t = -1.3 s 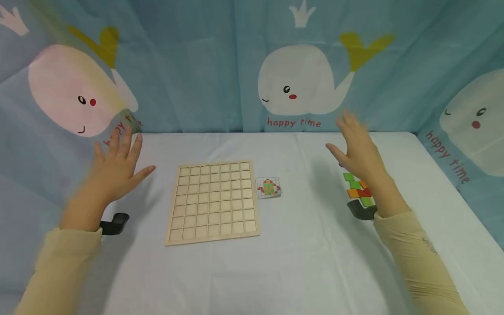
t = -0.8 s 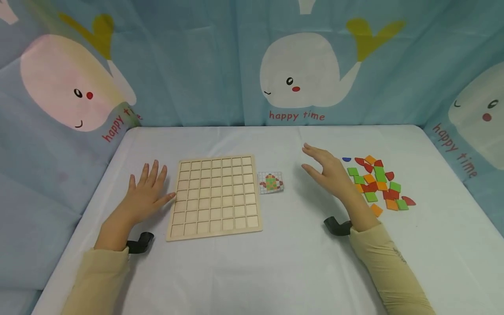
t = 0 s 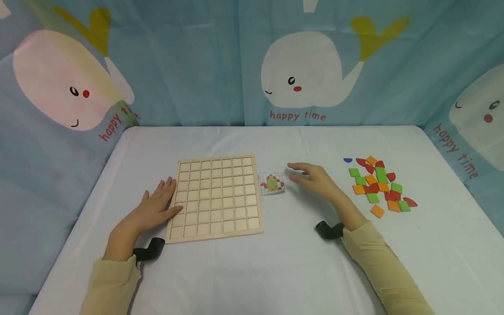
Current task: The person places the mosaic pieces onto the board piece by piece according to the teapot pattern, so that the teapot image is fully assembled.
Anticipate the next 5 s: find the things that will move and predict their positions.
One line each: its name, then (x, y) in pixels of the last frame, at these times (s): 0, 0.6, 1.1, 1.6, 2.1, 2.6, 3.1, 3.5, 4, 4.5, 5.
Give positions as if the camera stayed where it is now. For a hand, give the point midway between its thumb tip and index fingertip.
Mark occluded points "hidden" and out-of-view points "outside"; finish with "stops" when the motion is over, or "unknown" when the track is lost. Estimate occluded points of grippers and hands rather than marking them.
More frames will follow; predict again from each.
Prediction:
wooden grid board: (215, 198) (215, 198) (217, 198) (220, 197) (222, 197) (226, 197) (230, 196) (236, 196) (241, 196) (249, 196) (257, 195)
teapot pattern card: (272, 183) (272, 183) (273, 182) (275, 181) (280, 180) (282, 181) (285, 180) (291, 180) (295, 180) (305, 181) (310, 180)
right hand: (284, 173) (279, 180) (278, 185) (281, 185) (286, 184) (287, 184) (291, 185) (296, 186) (302, 185) (312, 183) (316, 182)

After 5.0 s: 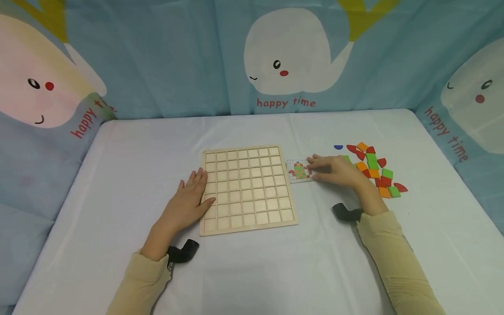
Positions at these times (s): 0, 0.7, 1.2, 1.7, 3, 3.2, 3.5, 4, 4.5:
blue semicircle tile: (339, 147) (339, 147) (339, 147) (339, 147) (339, 147) (337, 147) (337, 146) (339, 139) (332, 136)
right hand: (306, 173) (311, 171) (308, 169) (316, 160) (337, 147) (336, 147) (338, 146) (340, 138) (332, 134)

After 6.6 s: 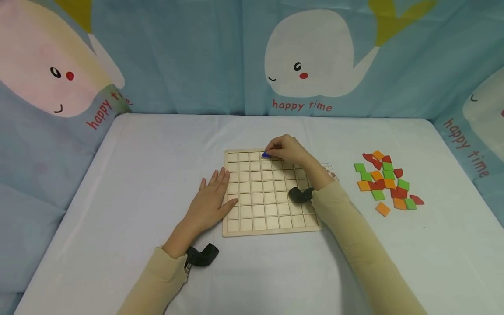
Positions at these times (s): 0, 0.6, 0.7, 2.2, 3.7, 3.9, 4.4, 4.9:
right hand: (261, 153) (261, 154) (261, 153) (264, 154) (374, 152) (378, 154) (382, 158) (377, 160)

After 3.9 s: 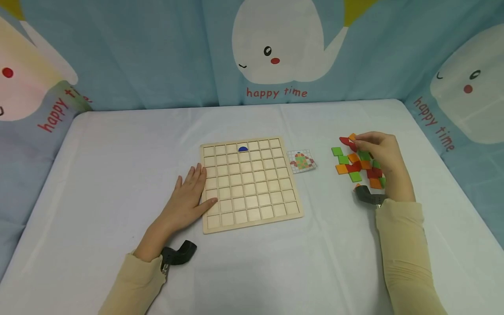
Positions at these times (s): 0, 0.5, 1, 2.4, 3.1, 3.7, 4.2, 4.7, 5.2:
red quarter-circle tile: (353, 147) (353, 147) (353, 147) (351, 146) (347, 135) (335, 135) (300, 139) (265, 144) (244, 151)
right hand: (354, 139) (357, 143) (353, 145) (353, 143) (350, 133) (336, 132) (301, 136) (266, 142) (244, 148)

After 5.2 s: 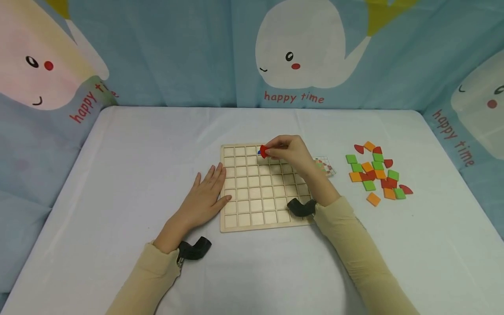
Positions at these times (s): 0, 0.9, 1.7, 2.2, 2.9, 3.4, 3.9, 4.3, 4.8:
red quarter-circle tile: (264, 151) (253, 159) stops
right hand: (261, 149) (249, 158) (249, 157) (246, 158) (249, 156) (250, 159) stops

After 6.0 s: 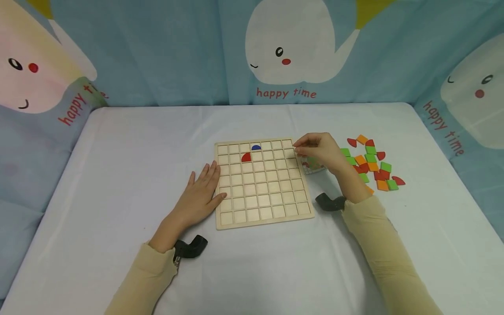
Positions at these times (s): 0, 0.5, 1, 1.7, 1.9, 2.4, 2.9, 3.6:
right hand: (291, 147) (325, 144) (345, 146) (362, 152) (361, 154) stops

